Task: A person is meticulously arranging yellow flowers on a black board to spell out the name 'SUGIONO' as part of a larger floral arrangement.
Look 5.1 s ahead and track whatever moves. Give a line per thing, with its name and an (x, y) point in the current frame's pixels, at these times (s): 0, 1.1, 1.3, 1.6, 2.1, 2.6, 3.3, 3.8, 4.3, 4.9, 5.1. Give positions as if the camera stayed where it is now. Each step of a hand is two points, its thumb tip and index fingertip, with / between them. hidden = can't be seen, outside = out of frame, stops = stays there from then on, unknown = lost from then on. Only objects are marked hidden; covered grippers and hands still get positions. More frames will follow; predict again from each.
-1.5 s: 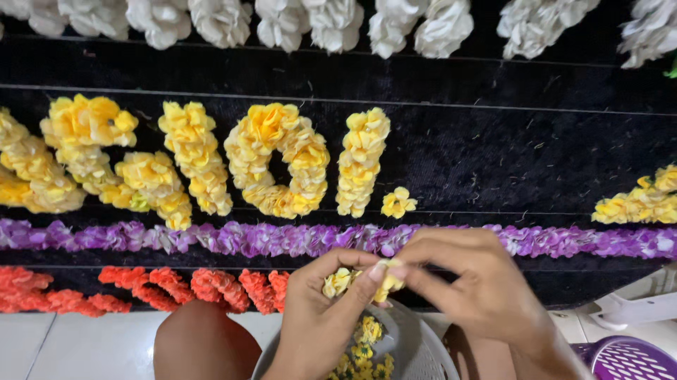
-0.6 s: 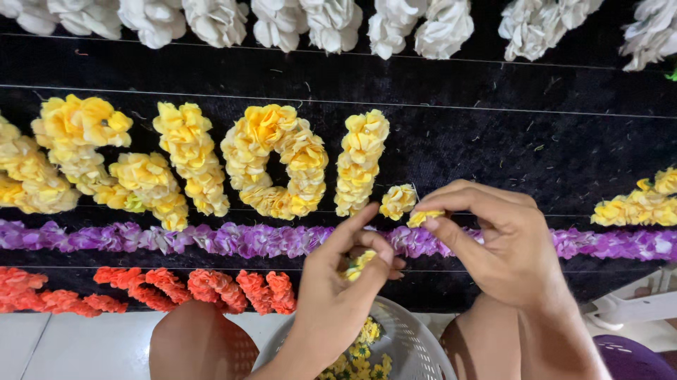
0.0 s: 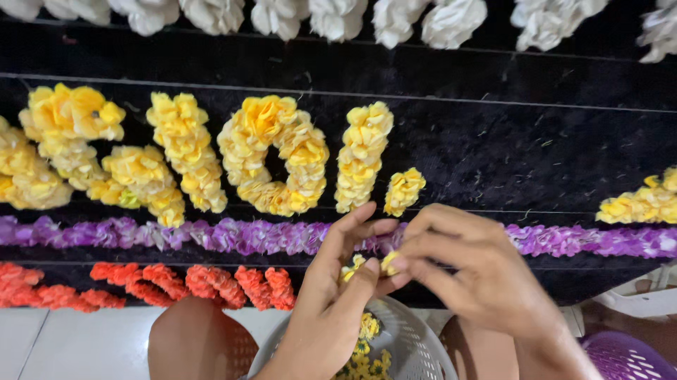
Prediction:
yellow flower: (390, 264) (420, 176) (414, 161) (414, 159) (414, 159) (414, 159) hidden hidden hidden hidden hidden
small bunch of yellow flowers: hidden outside outside outside (651, 189) (366, 273) (375, 256) (378, 254) (359, 254) (393, 253) (397, 261)
deep yellow flower: hidden hidden hidden hidden hidden hidden hidden (392, 250) (440, 173) (429, 112) (434, 121)
left hand: (374, 265)/(375, 216) (402, 256)/(389, 208) (406, 259)/(392, 206) (380, 263)/(373, 213) (413, 287)/(424, 273) (391, 275)/(390, 252) (389, 256)/(391, 245) (383, 254)/(398, 250) (374, 254)/(398, 231) (388, 257)/(385, 218) (392, 262)/(378, 226)
right hand: (398, 269)/(398, 265) (426, 187)/(419, 183) (417, 169)/(417, 176) (546, 185)/(557, 183) (630, 183)/(645, 189) (415, 261)/(394, 264) (403, 173)/(438, 188) (419, 167)/(419, 150) (436, 184)/(432, 171) (423, 132)/(439, 160) (472, 131)/(453, 107)

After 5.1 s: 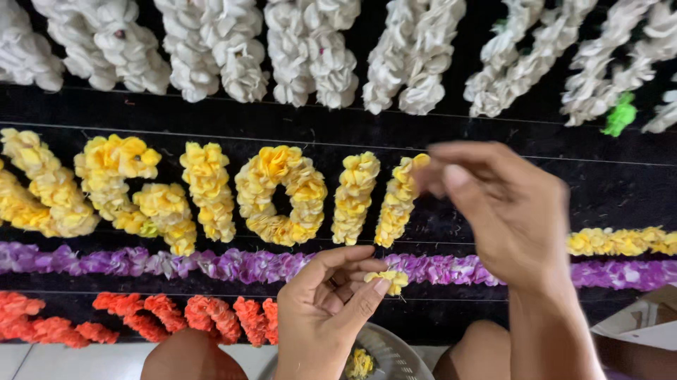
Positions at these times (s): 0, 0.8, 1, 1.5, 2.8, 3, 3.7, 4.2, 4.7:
gray plastic basket: (381, 359) (381, 359) (381, 359) outside outside stops
small bunch of yellow flowers: (389, 281) (361, 242) hidden hidden hidden hidden hidden hidden hidden
handful of yellow flowers: hidden hidden hidden hidden outside outside (361, 366) (358, 373) (346, 341)
yellow flower: hidden hidden hidden hidden outside (377, 374) (401, 314) (378, 239) (372, 230)
left hand: (386, 287)/(374, 256) (368, 323)/(378, 321) outside/(377, 361) outside outside outside outside/(383, 331) outside (365, 345)/(363, 334)
right hand: (450, 177)/(435, 157) (383, 236)/(403, 247) (380, 312)/(396, 310) (379, 340)/(377, 330) outside outside (409, 318)/(408, 321) (385, 246)/(383, 239) (378, 312)/(377, 291)

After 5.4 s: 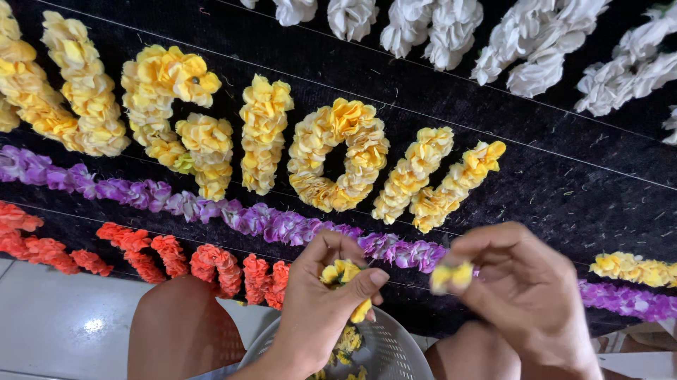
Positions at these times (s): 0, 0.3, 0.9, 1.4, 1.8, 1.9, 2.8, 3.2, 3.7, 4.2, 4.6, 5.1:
handful of yellow flowers: (347, 285) (370, 277) (376, 273) (356, 270) (368, 271) (369, 272) (394, 281) (411, 291) (452, 304) (453, 286) (466, 280) (495, 193)
yellow flower: (452, 277) (426, 207) hidden hidden hidden hidden hidden hidden hidden hidden hidden hidden
yellow flower: hidden hidden (391, 278) (396, 286) (447, 187) (433, 187) (425, 179) hidden hidden hidden hidden hidden
yellow flower: hidden hidden hidden hidden hidden hidden (500, 246) (489, 217) (491, 211) (491, 211) (491, 211) hidden
yellow flower: hidden hidden hidden hidden hidden hidden hidden hidden (486, 291) (503, 208) (507, 200) hidden
left hand: (385, 277)/(364, 270) (401, 287)/(400, 256) (385, 299)/(391, 255) (390, 273)/(397, 268) (380, 283)/(402, 253) (383, 281)/(404, 253) (406, 283)/(415, 261) (424, 298)/(431, 298) (440, 302)/(468, 287) (455, 289)/(462, 280) (455, 283)/(456, 279) (449, 284)/(453, 282)
right hand: (453, 291)/(456, 256) (432, 216)/(427, 204) (447, 212)/(444, 206) (402, 299)/(406, 286) (449, 199)/(453, 188) (439, 193)/(437, 184) (491, 252)/(491, 247) (487, 224)/(485, 219) (460, 295)/(461, 298) (485, 218)/(491, 218) (485, 278)/(476, 281) (492, 202)/(516, 220)

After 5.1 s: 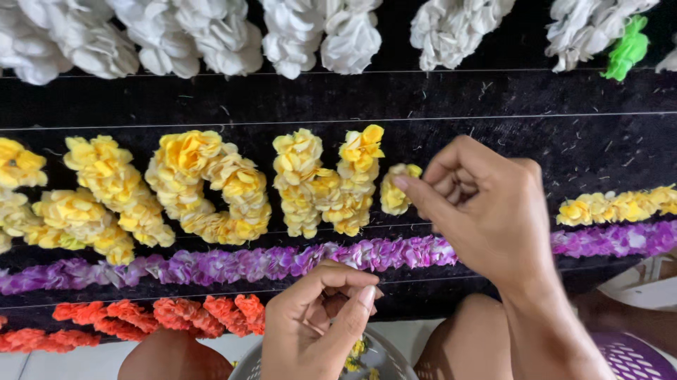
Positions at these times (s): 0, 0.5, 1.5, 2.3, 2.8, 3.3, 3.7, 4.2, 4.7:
handful of yellow flowers: hidden hidden (333, 338) (326, 317) (326, 301) (329, 296) (340, 297) (356, 284) (361, 290)
yellow flower: hidden hidden hidden hidden (373, 297) (421, 197) (416, 164) (415, 160) hidden
yellow flower: hidden hidden hidden hidden hidden hidden (372, 291) (452, 202) (426, 150)
left hand: (370, 294)/(381, 287) (377, 299)/(387, 297) (349, 340)/(350, 319) (358, 315)/(368, 307) (373, 296)/(367, 298) (371, 300)/(370, 242) (374, 290)/(364, 288) (386, 305)/(380, 261) (378, 296)/(389, 285)
right hand: (398, 188)/(428, 202) (581, 228)/(616, 194) (368, 335)/(364, 309) (418, 210)/(420, 203) (373, 324)/(372, 307) (434, 205)/(436, 185) (413, 177)/(415, 173) (446, 210)/(447, 203) (406, 219)/(440, 221)

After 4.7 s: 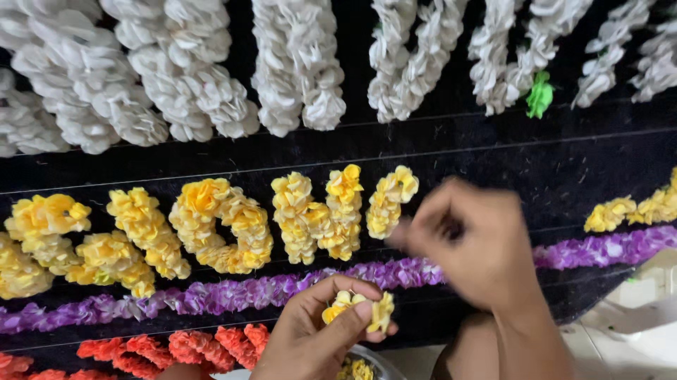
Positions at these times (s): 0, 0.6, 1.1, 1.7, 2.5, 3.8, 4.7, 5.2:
gray plastic basket: (365, 369) (365, 369) (365, 369) (365, 369) (365, 369) outside outside outside
handful of yellow flowers: (358, 308) (364, 301) (364, 297) (378, 301) (380, 235) hidden hidden hidden
yellow flower: (381, 311) (419, 197) (411, 176) hidden hidden hidden hidden hidden
yellow flower: hidden hidden (384, 297) (429, 175) (419, 177) stops
left hand: (372, 312)/(383, 303) (381, 307)/(383, 303) (382, 302)/(377, 306) (376, 306)/(378, 270) (356, 294)/(369, 285) unknown
right hand: (389, 240)/(418, 241) (422, 204)/(420, 193) (378, 318)/(378, 313) (424, 189)/(430, 180) (385, 246)/(385, 245) outside/(406, 370) (432, 329)/(429, 313) (430, 352)/(436, 359)

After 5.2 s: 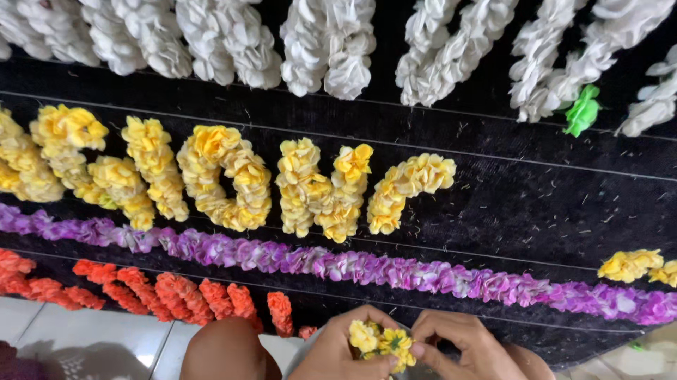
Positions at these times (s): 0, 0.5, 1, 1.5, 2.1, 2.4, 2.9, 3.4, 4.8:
handful of yellow flowers: (379, 342) (385, 342) (387, 359) (354, 323) (353, 319) (340, 318) (369, 324) (377, 328) (390, 303)
yellow flower: hidden (416, 353) (403, 261) (380, 222) hidden hidden hidden hidden hidden
yellow flower: hidden hidden hidden (380, 317) (389, 227) (390, 224) hidden hidden hidden
yellow flower: hidden hidden hidden hidden (383, 319) (387, 310) (398, 227) (403, 226) hidden
yellow flower: hidden hidden hidden hidden hidden hidden hidden (417, 310) (416, 230)
left hand: (401, 358)/(400, 338) (407, 360)/(411, 342) (402, 369)/(420, 357) (385, 329)/(373, 339) (384, 323)/(390, 317) (383, 319)/(382, 316) (388, 332)/(401, 334) (402, 335)/(404, 313) (401, 327)/(406, 289)
right hand: (409, 349)/(414, 359) (440, 369)/(430, 356) (410, 269)/(399, 264) (381, 276)/(397, 279) (394, 236)/(396, 238) (385, 320)/(390, 320) (398, 239)/(405, 242) (416, 304)/(416, 312) (437, 265)/(436, 257)

